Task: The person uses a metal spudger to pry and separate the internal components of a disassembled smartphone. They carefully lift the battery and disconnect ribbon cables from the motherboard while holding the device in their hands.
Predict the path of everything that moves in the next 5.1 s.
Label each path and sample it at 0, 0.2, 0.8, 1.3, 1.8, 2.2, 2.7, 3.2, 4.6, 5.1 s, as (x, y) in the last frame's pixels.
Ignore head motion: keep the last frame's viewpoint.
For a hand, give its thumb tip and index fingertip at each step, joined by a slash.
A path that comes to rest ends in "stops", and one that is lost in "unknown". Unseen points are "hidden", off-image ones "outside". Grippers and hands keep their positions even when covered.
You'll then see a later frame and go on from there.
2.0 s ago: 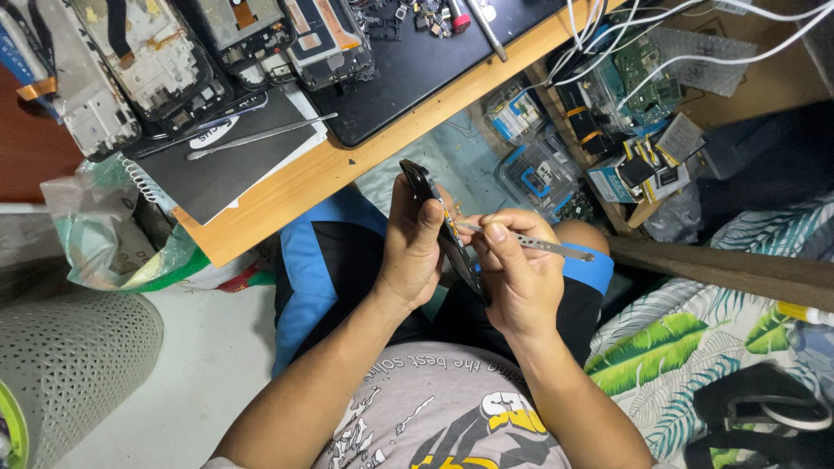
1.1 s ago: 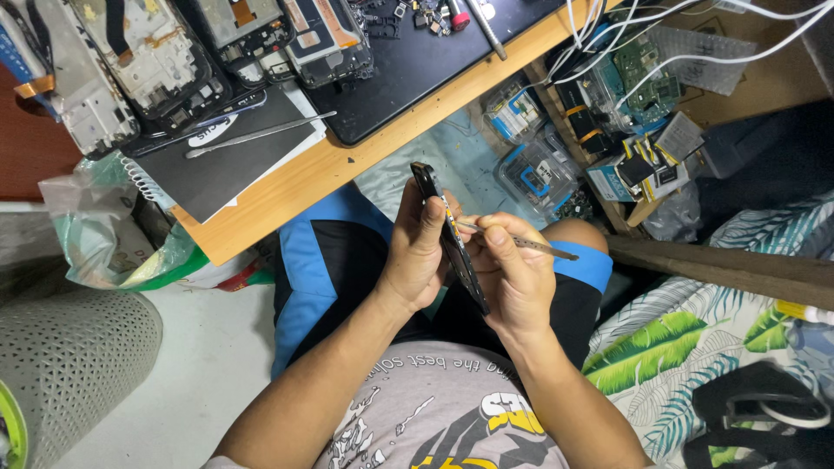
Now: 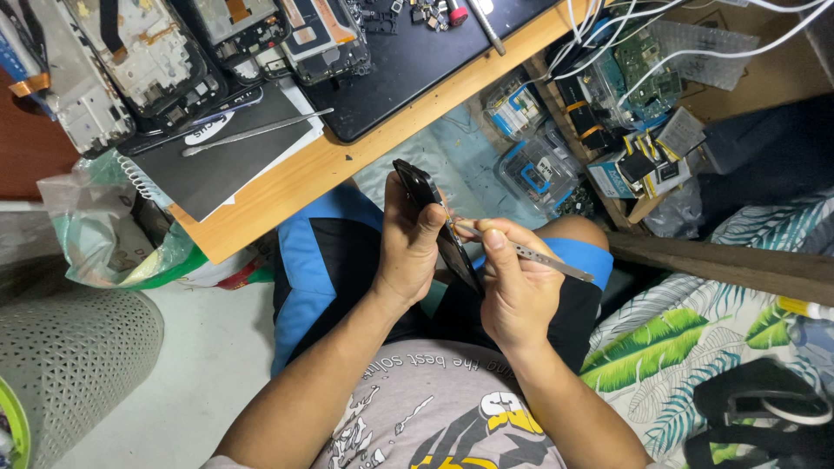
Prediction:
flat metal spudger with perforated handle: (524, 253) (523, 252) (522, 253) (526, 247) (528, 249) (526, 235) (528, 236) (523, 239) (528, 239) (530, 219)
left hand: (439, 212)/(427, 189) (432, 207)/(427, 191) (433, 210)/(435, 189) (436, 207)/(438, 196) (441, 206)/(443, 200) (442, 203)/(445, 195) (446, 204)/(447, 197) (429, 197)/(441, 199) (434, 195)/(438, 190) (433, 190)/(445, 194)
right hand: (492, 235)/(487, 224) (486, 242)/(481, 230) (502, 238)/(500, 233) (505, 232)/(499, 226) (507, 234)/(501, 225) (509, 225)/(499, 220) (512, 223)/(502, 219) (502, 229)/(496, 226) (504, 231)/(494, 227) (507, 216)/(495, 213)

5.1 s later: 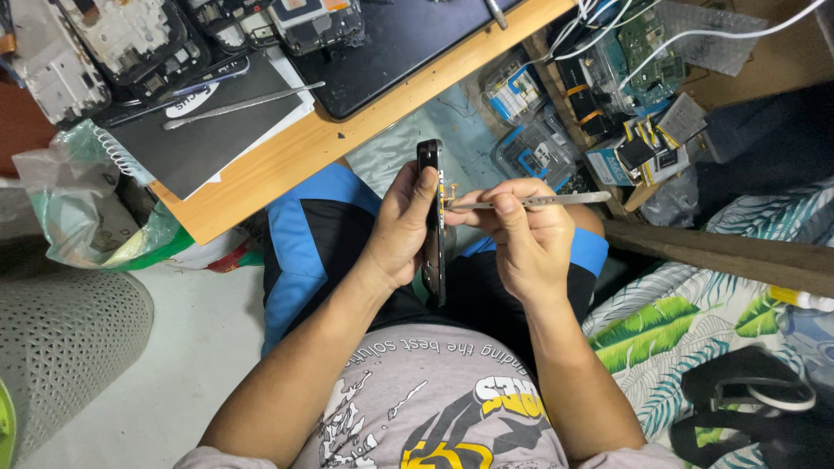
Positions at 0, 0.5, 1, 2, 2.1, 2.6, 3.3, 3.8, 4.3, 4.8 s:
disassembled black smartphone frame: (433, 223) (428, 215) (424, 212) (428, 219) (430, 220) (431, 220) (420, 204) (439, 187) (462, 185) (470, 190)
flat metal spudger with perforated handle: (529, 202) (536, 244) (504, 283) (481, 295) (481, 296) (482, 295) (501, 282) (537, 253) (556, 255) (555, 269)
left hand: (430, 171)/(442, 177) (411, 168)/(422, 170) (400, 174)/(413, 174) (404, 170)/(430, 188) (404, 169)/(431, 187) (406, 167)/(428, 192) (418, 191)/(394, 166) (416, 187)/(402, 146) (436, 198)/(410, 181) (429, 199)/(414, 187)
right hand: (506, 198)/(494, 196) (504, 235)/(491, 224) (465, 245)/(474, 239) (442, 247)/(451, 241) (442, 248)/(451, 242) (445, 247)/(454, 241) (467, 240)/(475, 234) (491, 219)/(502, 219) (509, 212)/(518, 213) (508, 220)/(514, 224)

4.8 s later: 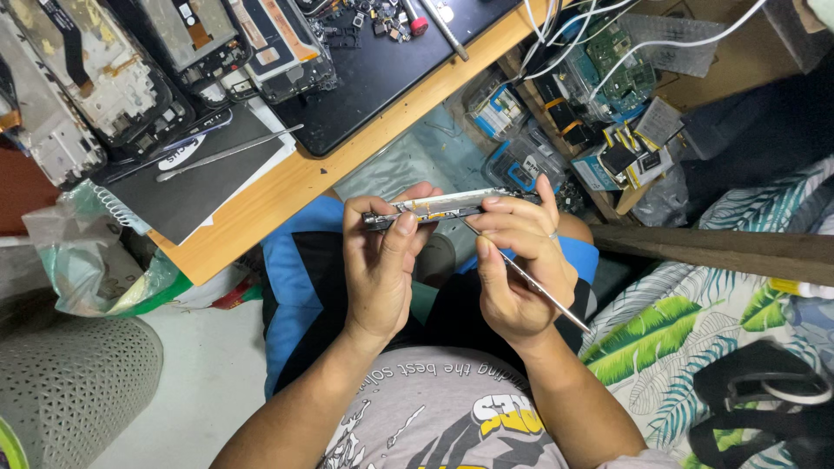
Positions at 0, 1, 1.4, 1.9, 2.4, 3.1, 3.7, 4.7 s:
disassembled black smartphone frame: (443, 207) (448, 210) (454, 210) (454, 208) (456, 213) stops
flat metal spudger with perforated handle: (528, 276) (565, 233) (562, 218) (559, 248) (548, 277) (566, 233) (564, 237) (559, 252)
left hand: (407, 219)/(393, 209) (426, 220)/(406, 205) (429, 217)/(409, 203) (427, 214)/(409, 202) (422, 217)/(414, 209) (432, 224)/(414, 210) (427, 219)/(414, 207) (420, 214)/(410, 205)
right hand: (480, 233)/(485, 236) (504, 221)/(507, 221) (507, 219)/(508, 216) (503, 221)/(507, 223) (498, 234)/(501, 234) (506, 228)/(509, 228) (502, 225)/(507, 227) (496, 227)/(502, 227)

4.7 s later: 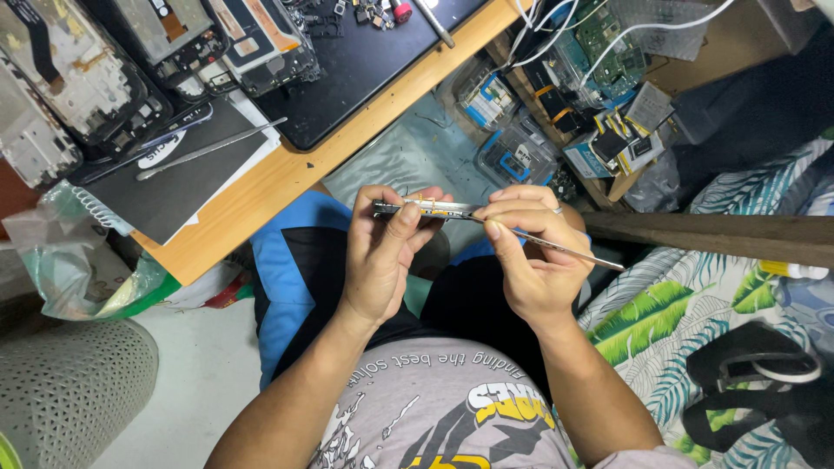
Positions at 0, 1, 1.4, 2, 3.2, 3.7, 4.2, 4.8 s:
flat metal spudger with perforated handle: (550, 244) (554, 256) (551, 252) (544, 220) (557, 256) (561, 240) (556, 222) (567, 242)
left hand: (410, 209)/(400, 200) (431, 234)/(401, 220) (433, 235)/(401, 223) (429, 230)/(402, 216) (435, 235)/(400, 219) (438, 238)/(405, 223) (434, 235)/(406, 218) (440, 236)/(412, 214)
right hand: (486, 220)/(492, 220) (499, 224)/(503, 224) (501, 225)/(502, 224) (506, 211)/(499, 209) (505, 225)/(501, 225) (509, 223)/(505, 221) (512, 215)/(505, 215) (516, 226)/(512, 226)

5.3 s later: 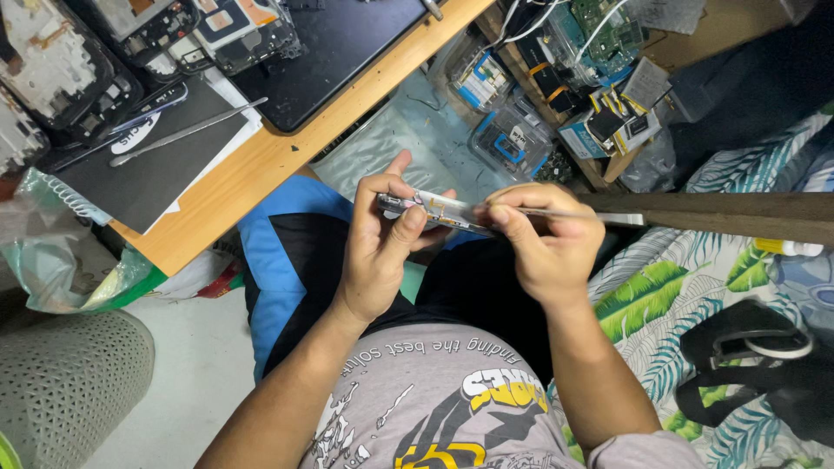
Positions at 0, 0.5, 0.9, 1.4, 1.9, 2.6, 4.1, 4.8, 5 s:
disassembled black smartphone frame: (448, 214) (467, 221) (456, 219) (426, 208) (395, 197) (408, 198) (457, 192) (433, 188) (435, 189)
flat metal spudger with perforated handle: (560, 214) (577, 219) (554, 216) (505, 177) outside hidden outside stops
left hand: (414, 210)/(410, 192) (447, 226)/(440, 212) (438, 229)/(438, 216) (401, 220)/(395, 209) (369, 203)/(361, 191) (379, 203)/(374, 191) (430, 215)/(425, 201) (427, 224)/(427, 209) (427, 225)/(428, 210)
right hand: (497, 205)/(500, 205) (542, 173)/(550, 172) (515, 160)/(526, 163) (457, 149)/(461, 145) outside outside unknown

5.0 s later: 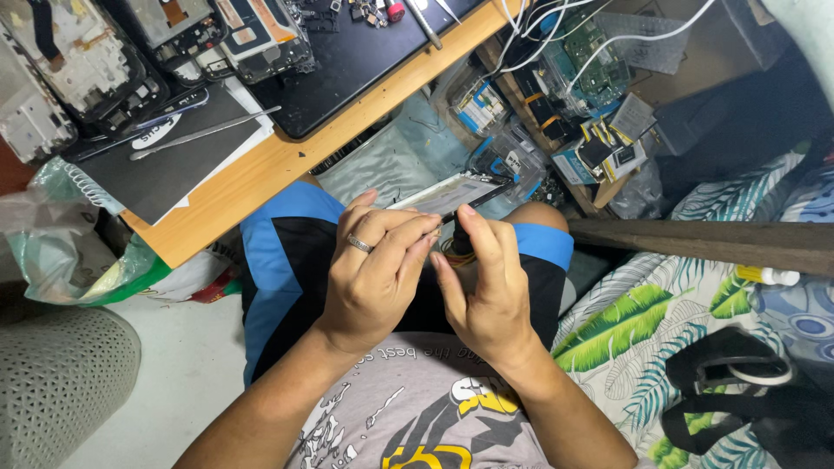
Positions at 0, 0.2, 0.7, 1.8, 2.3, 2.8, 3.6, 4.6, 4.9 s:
flat metal spudger with perforated handle: (447, 9) (447, 9) (447, 9) (447, 9) (447, 9) (447, 9) hidden hidden (535, 176)
left hand: (431, 233)/(433, 219) (432, 234)/(433, 219) (432, 237)/(433, 222) (415, 219)/(408, 206) (425, 219)/(421, 206) (411, 212)/(406, 199) (401, 218)/(400, 209) (403, 226)/(403, 217) (413, 233)/(417, 225)

